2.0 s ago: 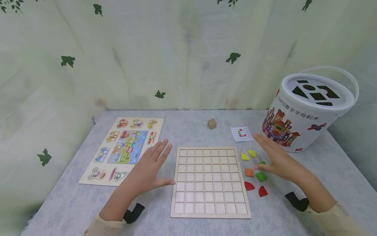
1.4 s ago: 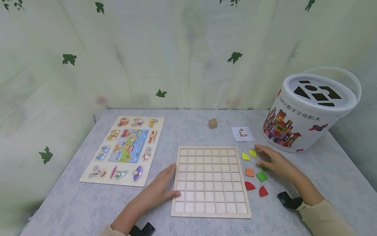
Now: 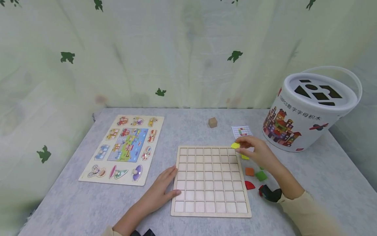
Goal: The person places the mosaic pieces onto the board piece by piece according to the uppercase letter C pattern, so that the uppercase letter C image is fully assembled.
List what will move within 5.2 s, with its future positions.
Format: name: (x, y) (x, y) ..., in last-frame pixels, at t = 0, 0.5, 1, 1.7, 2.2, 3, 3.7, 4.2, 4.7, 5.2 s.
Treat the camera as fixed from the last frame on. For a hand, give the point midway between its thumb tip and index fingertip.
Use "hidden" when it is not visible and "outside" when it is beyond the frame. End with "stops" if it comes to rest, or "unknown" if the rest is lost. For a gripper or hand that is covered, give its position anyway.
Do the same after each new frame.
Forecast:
yellow quarter-circle tile: (235, 146) (204, 152) (202, 158) stops
red square tile: hidden (276, 166) (276, 166) (276, 166) (276, 166) (276, 166) (276, 168) (272, 163) (245, 149) (214, 146)
right hand: (230, 146) (199, 153) (196, 158) (195, 159) (200, 154) (260, 156) (267, 166) (264, 163) (239, 150) (208, 147)

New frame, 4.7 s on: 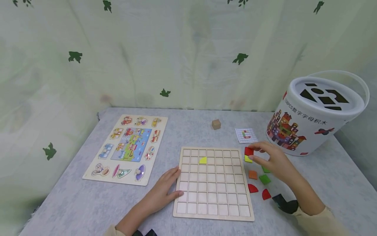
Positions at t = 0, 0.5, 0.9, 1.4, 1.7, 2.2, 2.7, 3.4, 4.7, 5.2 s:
red square tile: (249, 151) (217, 148) (214, 156) (212, 160) stops
yellow quarter-circle tile: (248, 159) (248, 159) (248, 159) (248, 159) (248, 159) (248, 159) (248, 159) (249, 159) (221, 153) (219, 160)
right hand: (243, 152) (211, 148) (207, 156) (206, 160) (206, 160) (210, 155) (234, 152) (240, 158) (214, 153) (212, 159)

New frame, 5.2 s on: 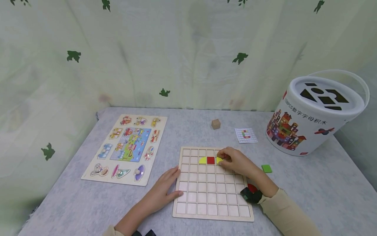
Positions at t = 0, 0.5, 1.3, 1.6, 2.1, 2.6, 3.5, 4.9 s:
green square tile: (267, 168) (267, 168) (267, 168) (267, 168) (267, 169) (260, 161) (209, 160) (203, 168)
right hand: (212, 159) (212, 161) (240, 156) (255, 164) (260, 168) (253, 162) (202, 160) (197, 168)

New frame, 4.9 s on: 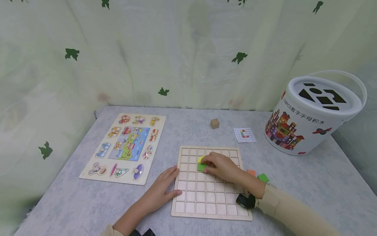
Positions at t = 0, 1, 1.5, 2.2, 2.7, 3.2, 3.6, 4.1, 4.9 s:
green square tile: (263, 178) (263, 178) (263, 178) (262, 176) (233, 165) (208, 172) (207, 177) (203, 177) (203, 177)
right hand: (196, 167) (220, 162) (251, 173) (255, 176) (226, 166) (202, 174) (200, 178) (199, 178) (222, 173)

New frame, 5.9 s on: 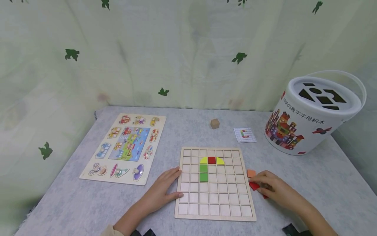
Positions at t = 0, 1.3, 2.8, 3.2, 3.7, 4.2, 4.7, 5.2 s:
red quarter-circle tile: (254, 186) (224, 192) (204, 187) stops
orange square tile: (252, 173) (252, 173) (252, 173) (252, 173) (252, 173) (251, 173) (246, 172) (223, 182)
right hand: (247, 186) (217, 190) (199, 188) (204, 185) (235, 172) (246, 174) (241, 173) (218, 182)

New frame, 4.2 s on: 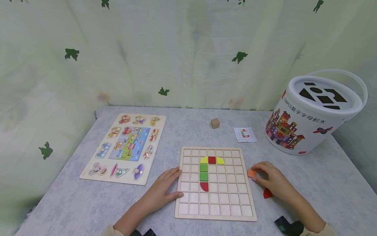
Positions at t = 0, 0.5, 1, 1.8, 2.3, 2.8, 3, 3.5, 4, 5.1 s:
orange square tile: (252, 173) (247, 172) (224, 181) (214, 187) stops
red quarter-circle tile: (267, 193) (267, 193) (267, 193) (267, 193) (267, 193) (267, 193) (267, 193) (266, 193) (261, 187) (242, 187)
right hand: (246, 174) (242, 173) (218, 181) (208, 187) (212, 184) (246, 184) (256, 188) (259, 193) (252, 185) (234, 188)

